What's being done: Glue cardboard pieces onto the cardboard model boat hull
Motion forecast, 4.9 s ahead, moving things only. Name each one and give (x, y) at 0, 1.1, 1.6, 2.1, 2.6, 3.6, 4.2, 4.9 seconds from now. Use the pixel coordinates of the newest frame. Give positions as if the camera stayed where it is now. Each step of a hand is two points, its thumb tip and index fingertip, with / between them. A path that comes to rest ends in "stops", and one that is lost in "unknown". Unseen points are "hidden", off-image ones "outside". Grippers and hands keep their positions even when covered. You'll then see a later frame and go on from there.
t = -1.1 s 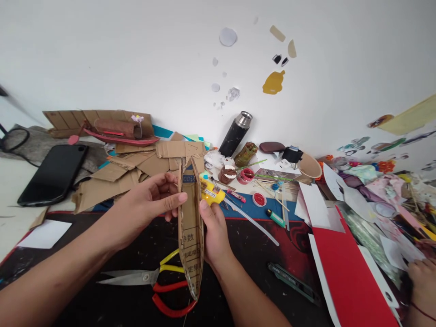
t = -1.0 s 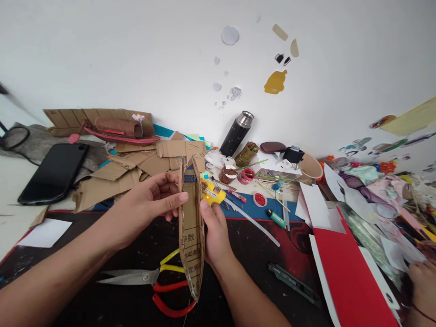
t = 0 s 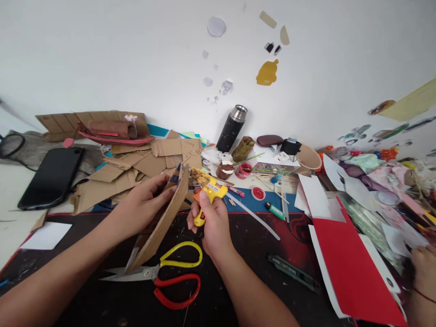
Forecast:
cardboard boat hull: (161, 223) (162, 234) (163, 236) (162, 238) (161, 239) (161, 240) (161, 240) (164, 237)
yellow hot glue gun: (211, 192) (195, 210) (194, 212) (192, 214) (191, 218) (189, 220) (191, 219) (192, 213)
left hand: (186, 187)/(181, 191) (187, 195)/(184, 203) (188, 196)/(185, 206) (186, 197)/(183, 208) (185, 199)/(184, 210) (186, 198)/(181, 212) (185, 199)/(180, 212) (185, 197)/(184, 206)
right hand: (202, 188)/(195, 199) (193, 192)/(192, 209) (196, 192)/(190, 211) (196, 194)/(190, 217) (192, 196)/(188, 219) (190, 198)/(186, 217) (191, 197)/(187, 216) (193, 194)/(189, 215)

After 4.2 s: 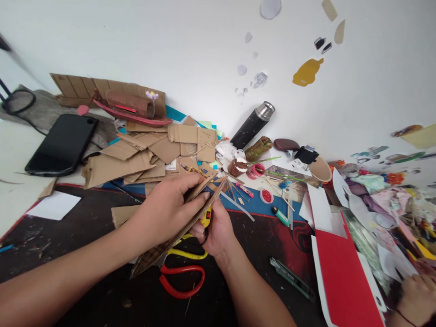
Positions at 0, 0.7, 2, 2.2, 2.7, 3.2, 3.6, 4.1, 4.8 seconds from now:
cardboard boat hull: (179, 231) (180, 228) (180, 228) (181, 226) (181, 224) (191, 209) (202, 186) (145, 203) (167, 224)
yellow hot glue gun: (207, 213) (209, 207) (209, 207) (210, 207) (211, 205) (216, 192) (215, 191) (225, 187) (233, 189)
left hand: (207, 192)/(199, 204) (206, 190)/(202, 199) (205, 189)/(200, 199) (204, 189)/(198, 199) (201, 189)/(193, 198) (199, 190)/(196, 195) (194, 185)/(193, 188) (183, 164)/(183, 158) (210, 183)/(200, 179)
right hand: (212, 190)/(201, 209) (214, 188)/(203, 208) (214, 188)/(202, 204) (215, 186)/(203, 203) (214, 188)/(206, 199) (214, 189)/(207, 201) (209, 186)/(204, 198) (221, 185)/(209, 193) (229, 185)/(217, 195)

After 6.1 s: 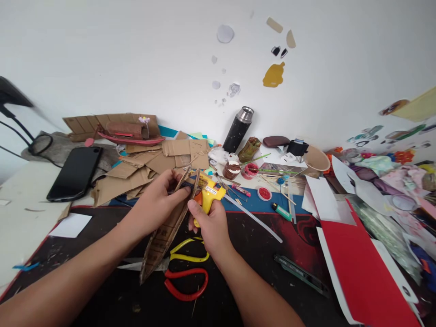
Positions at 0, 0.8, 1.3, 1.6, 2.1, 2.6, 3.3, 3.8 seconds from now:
cardboard boat hull: (168, 228) (188, 220) (164, 199) (156, 203) (146, 209) (133, 208) (123, 205) (117, 203)
yellow hot glue gun: (210, 193) (222, 189) (226, 184) (221, 189) (208, 191) (205, 192) (191, 201) (191, 198)
left hand: (192, 185)/(185, 185) (201, 199)/(206, 184) (182, 174)/(182, 166) (181, 175)/(181, 167) (180, 178)/(177, 173) (173, 181)/(169, 176) unknown
right hand: (186, 197)/(193, 205) (209, 185)/(208, 202) (222, 182)/(207, 187) (212, 187)/(200, 200) (197, 195)/(194, 202) (196, 198)/(192, 205) (178, 210)/(180, 209) (181, 209)/(184, 206)

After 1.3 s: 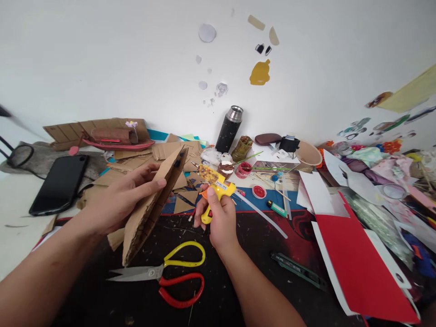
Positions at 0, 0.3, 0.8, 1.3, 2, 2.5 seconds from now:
cardboard boat hull: (153, 205) (145, 210) (134, 217) (121, 217) (111, 214) (106, 213)
yellow hot glue gun: (217, 185) (212, 191) (200, 193) (196, 195) (183, 205) (183, 202)
left hand: (171, 179)/(172, 169) (169, 179)/(171, 170) (168, 183)/(167, 177) (162, 186)/(159, 180) unknown
right hand: (212, 184)/(199, 189) (201, 189)/(192, 203) (188, 199)/(186, 206) (187, 201)/(184, 209) (169, 215)/(172, 214) (173, 213)/(177, 210)

